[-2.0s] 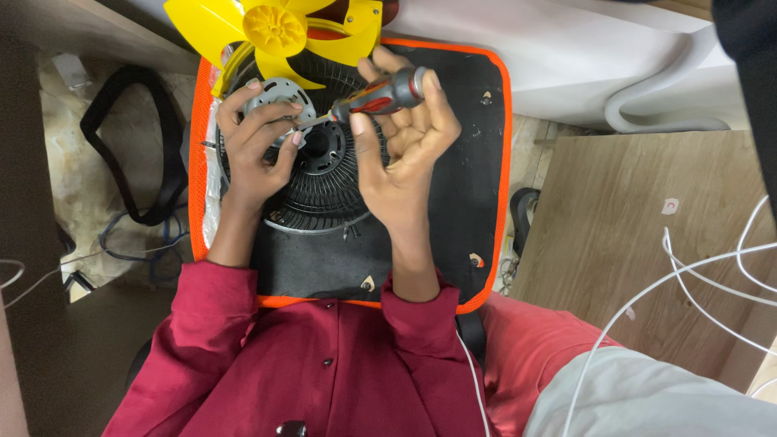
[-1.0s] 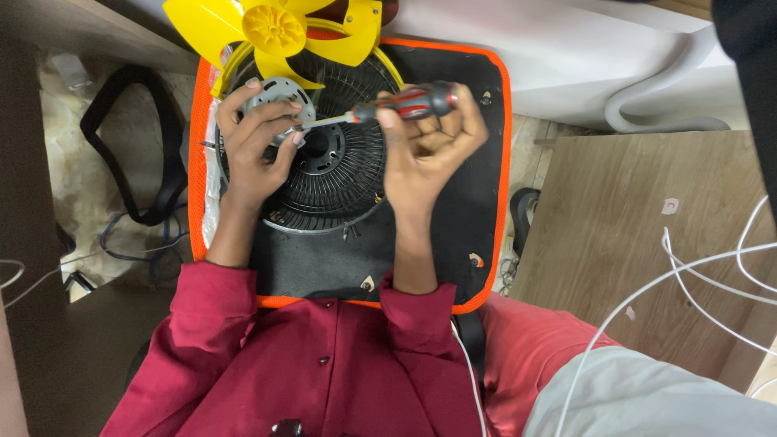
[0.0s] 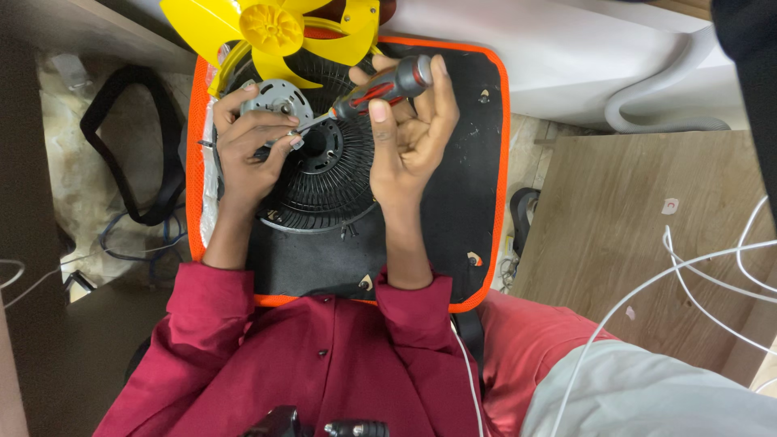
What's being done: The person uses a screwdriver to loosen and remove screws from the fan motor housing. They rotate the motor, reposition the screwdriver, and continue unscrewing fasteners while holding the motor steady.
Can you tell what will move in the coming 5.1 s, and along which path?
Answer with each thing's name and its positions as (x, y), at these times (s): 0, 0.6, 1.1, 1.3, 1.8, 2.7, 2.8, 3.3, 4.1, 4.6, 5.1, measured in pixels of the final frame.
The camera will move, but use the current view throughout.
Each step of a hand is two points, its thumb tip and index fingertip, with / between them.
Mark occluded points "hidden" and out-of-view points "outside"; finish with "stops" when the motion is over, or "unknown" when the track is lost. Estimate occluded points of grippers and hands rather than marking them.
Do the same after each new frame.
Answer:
red and black screwdriver: (374, 95) (379, 101) (369, 114) (371, 108) (372, 109) (377, 115) (378, 116) (380, 113) (389, 117) (368, 127) (360, 130)
left hand: (295, 135)/(295, 133) (295, 137)/(292, 131) (299, 142)/(289, 133) (300, 141)/(289, 130) (298, 142)/(293, 135) (299, 143)/(292, 136) (300, 144)/(292, 136) (296, 142)/(293, 136) (293, 143)/(296, 136) (303, 150)/(295, 137) (304, 144)/(294, 139)
right hand: (368, 110)/(431, 73) (387, 114)/(437, 78) (353, 134)/(415, 94) (363, 127)/(415, 91) (372, 128)/(426, 90) (374, 131)/(435, 95) (368, 131)/(436, 100) (381, 126)/(438, 91) (394, 110)/(437, 81) (370, 113)/(401, 80) (359, 116)/(387, 81)

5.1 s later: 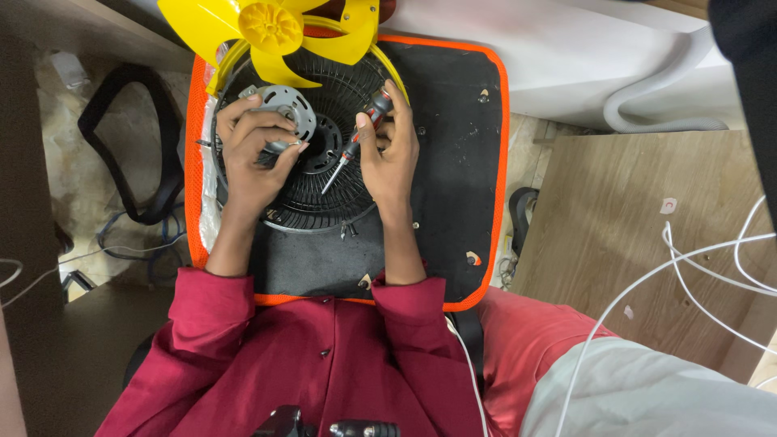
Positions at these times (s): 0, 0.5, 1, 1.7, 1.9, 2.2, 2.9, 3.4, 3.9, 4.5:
red and black screwdriver: (361, 132) (360, 133) (356, 135) (343, 106) stops
left hand: (304, 146)/(295, 141) (304, 151)/(299, 145) (307, 149)/(300, 147) (293, 151)/(297, 132) (277, 146)/(290, 126) (276, 143)/(291, 126) (276, 145)/(290, 131) (275, 144)/(289, 128) (246, 121)/(243, 87) (257, 119)/(254, 92)
right hand: (359, 117)/(388, 83) (357, 119)/(384, 85) (354, 120)/(381, 85) (315, 133)/(327, 109) (293, 142)/(296, 133) (300, 144)/(302, 132) (294, 144)/(306, 136) (295, 147)/(300, 137) (300, 149)/(301, 140) (300, 152)/(303, 118)

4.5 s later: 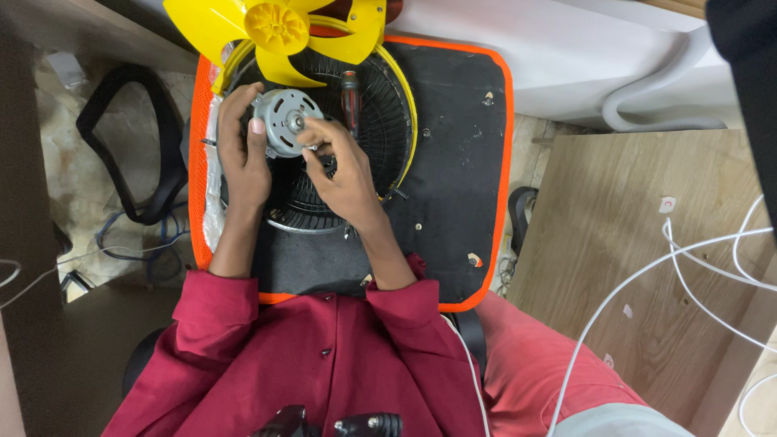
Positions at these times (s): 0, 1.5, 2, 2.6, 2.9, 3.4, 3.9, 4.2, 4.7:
left hand: (259, 119)/(256, 92) (263, 121)/(257, 93) (265, 122)/(257, 94) (264, 121)/(257, 93) (263, 121)/(258, 93) (265, 122)/(258, 94) (264, 126)/(259, 94) (289, 136)/(257, 98) (287, 140)/(269, 117)
right hand: (303, 153)/(306, 119) (304, 149)/(304, 132) (306, 149)/(309, 134) (308, 150)/(305, 138) (306, 154)/(300, 142) (307, 151)/(306, 137) (320, 137)/(318, 124) (335, 139)/(318, 124) (330, 136)/(325, 124)

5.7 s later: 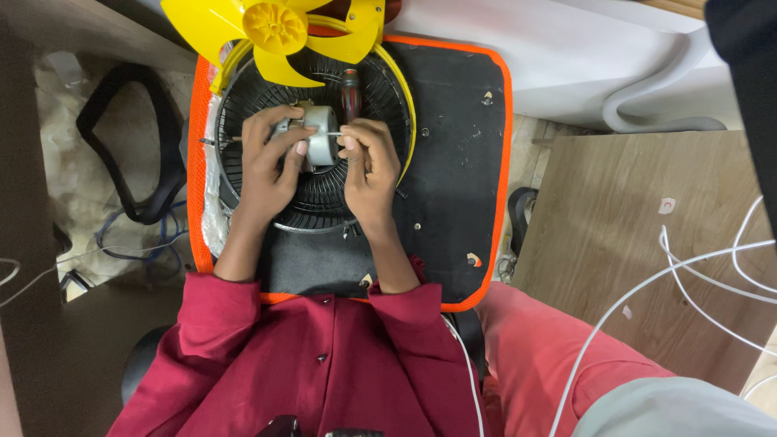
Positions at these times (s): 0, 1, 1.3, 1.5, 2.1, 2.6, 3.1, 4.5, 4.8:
long silver screw: (336, 134) (333, 142) stops
left hand: (303, 145)/(311, 133) (296, 140)/(298, 132) (296, 132)/(298, 122) stops
right hand: (347, 137)/(343, 126) (345, 143)/(345, 136) (344, 143)/(344, 137) (342, 144)/(342, 137) (339, 144)/(343, 147) (332, 152)/(335, 143) (333, 143)/(338, 142) (332, 147)/(330, 137) (335, 148)/(335, 142)

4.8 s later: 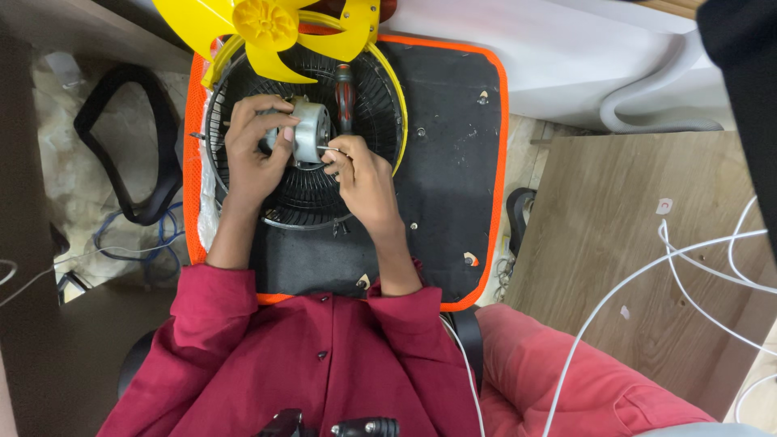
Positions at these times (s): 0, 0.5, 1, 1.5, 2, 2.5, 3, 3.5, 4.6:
right hand: (332, 149)/(332, 143) (326, 155)/(328, 143) (328, 150)/(328, 143) (327, 146)/(330, 142) (323, 148)/(331, 145) (326, 145)/(329, 145) (317, 161)/(328, 138) (322, 155)/(327, 144) (329, 146)/(325, 142)

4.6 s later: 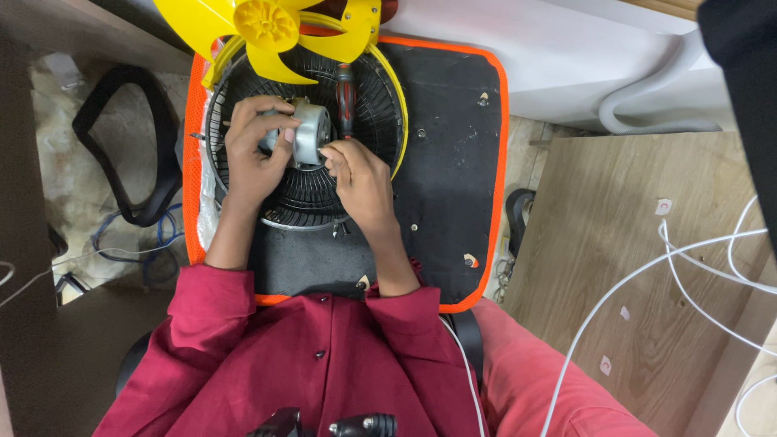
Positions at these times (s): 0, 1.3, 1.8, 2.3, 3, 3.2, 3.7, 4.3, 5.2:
red and black screwdriver: (345, 106) (345, 106) (345, 106) (345, 106) (345, 106) (345, 100) (371, 125) (412, 123) (417, 125)
left hand: (290, 131)/(293, 122) (293, 132)/(296, 123) (293, 133)/(295, 124) (293, 134)/(296, 126) (293, 133)/(294, 123) (292, 128)/(294, 119) (287, 129)/(288, 120) (300, 148)/(311, 130) (328, 168)/(313, 108)
right hand: (329, 147)/(325, 142) (325, 150)/(327, 145) (324, 150)/(329, 149) (322, 151)/(328, 152) (346, 126)/(348, 121) (336, 121)/(357, 101) (368, 114)/(419, 66) (423, 122)/(487, 104) (435, 126)/(489, 113)

